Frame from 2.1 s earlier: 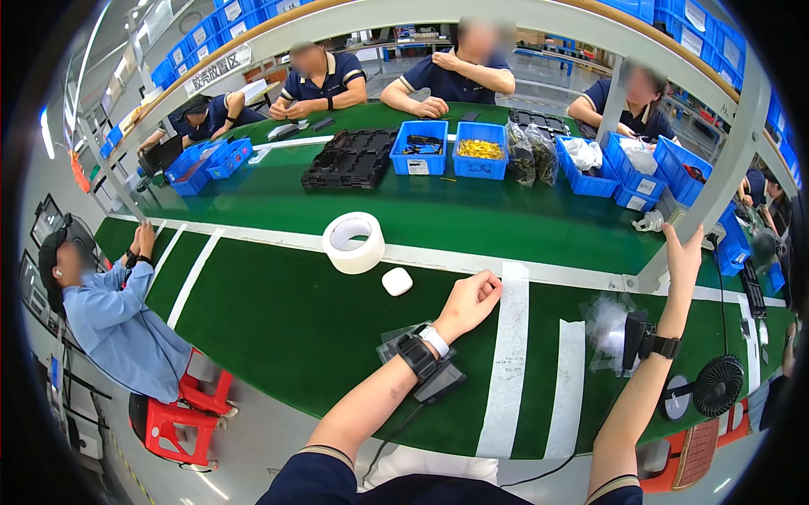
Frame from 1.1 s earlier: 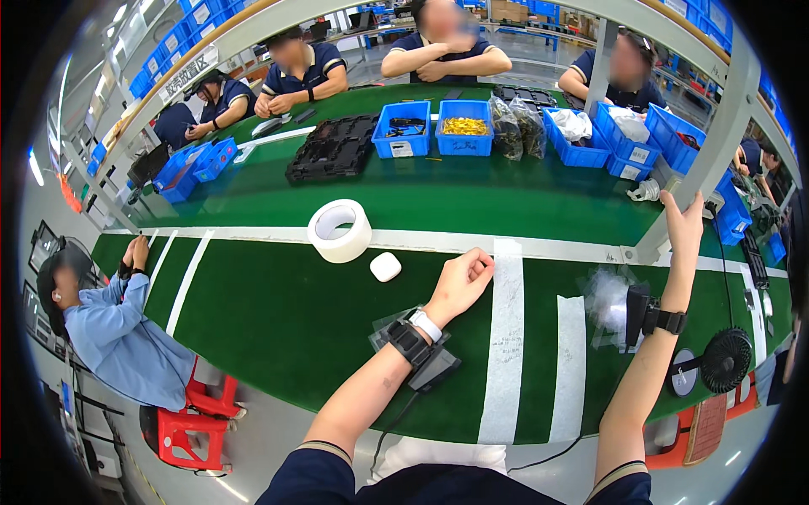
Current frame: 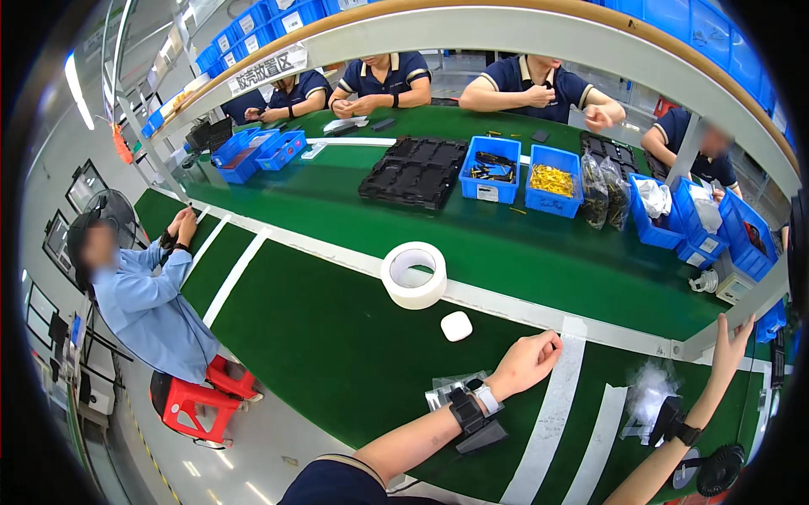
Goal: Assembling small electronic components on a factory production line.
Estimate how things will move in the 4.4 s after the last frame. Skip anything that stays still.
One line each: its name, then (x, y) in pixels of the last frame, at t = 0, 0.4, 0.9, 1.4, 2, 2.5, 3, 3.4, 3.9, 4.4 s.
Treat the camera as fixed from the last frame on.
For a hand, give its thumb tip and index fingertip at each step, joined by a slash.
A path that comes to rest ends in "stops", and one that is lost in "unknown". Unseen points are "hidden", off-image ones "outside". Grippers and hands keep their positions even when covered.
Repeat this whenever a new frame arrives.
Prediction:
right hand: (724, 314)/(748, 309) (724, 312)/(746, 307) (727, 315)/(748, 310) (723, 315)/(746, 308) (725, 318)/(747, 311) (722, 313)/(749, 309) (718, 303)/(748, 301) (720, 296)/(750, 296) stops

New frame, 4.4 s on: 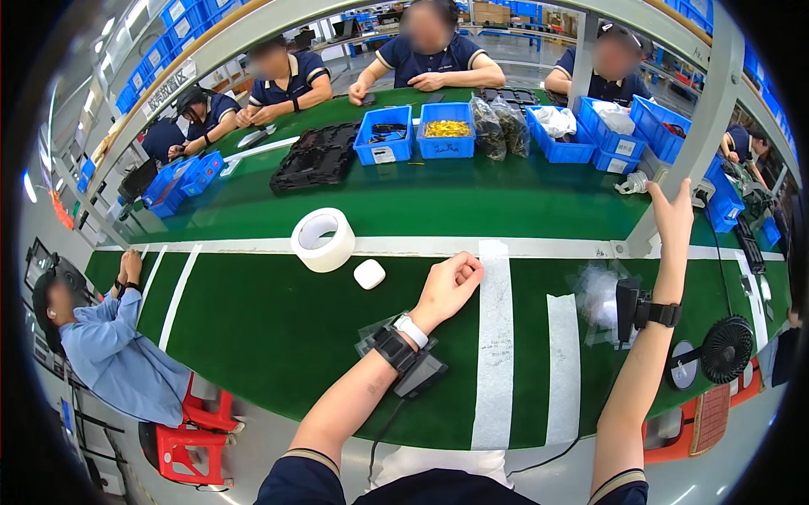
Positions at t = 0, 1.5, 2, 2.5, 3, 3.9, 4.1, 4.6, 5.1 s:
right hand: (648, 181)/(685, 178) (650, 183)/(686, 177) (648, 181)/(687, 177) (647, 182)/(687, 178) (648, 183)/(687, 179) (647, 190)/(685, 179) (617, 188)/(648, 139) (533, 315)/(540, 230) (503, 422)/(493, 377)

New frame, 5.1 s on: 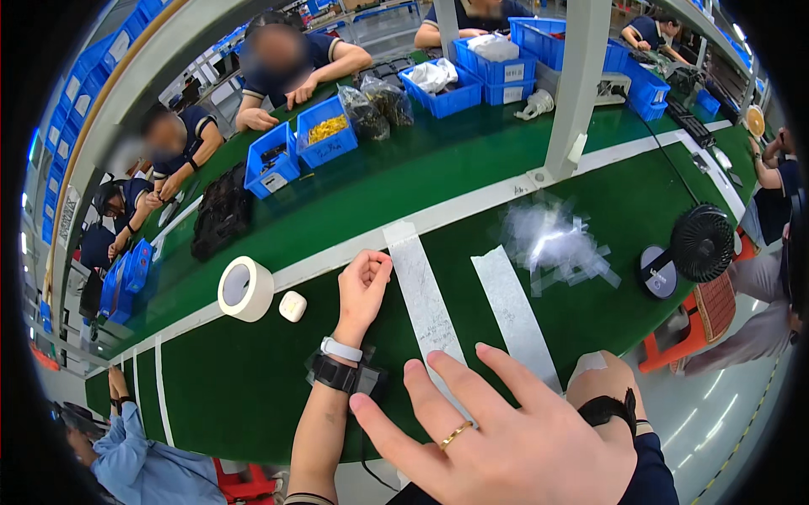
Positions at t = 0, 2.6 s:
right hand: (416, 430)/(371, 396) (555, 139)/(569, 137)

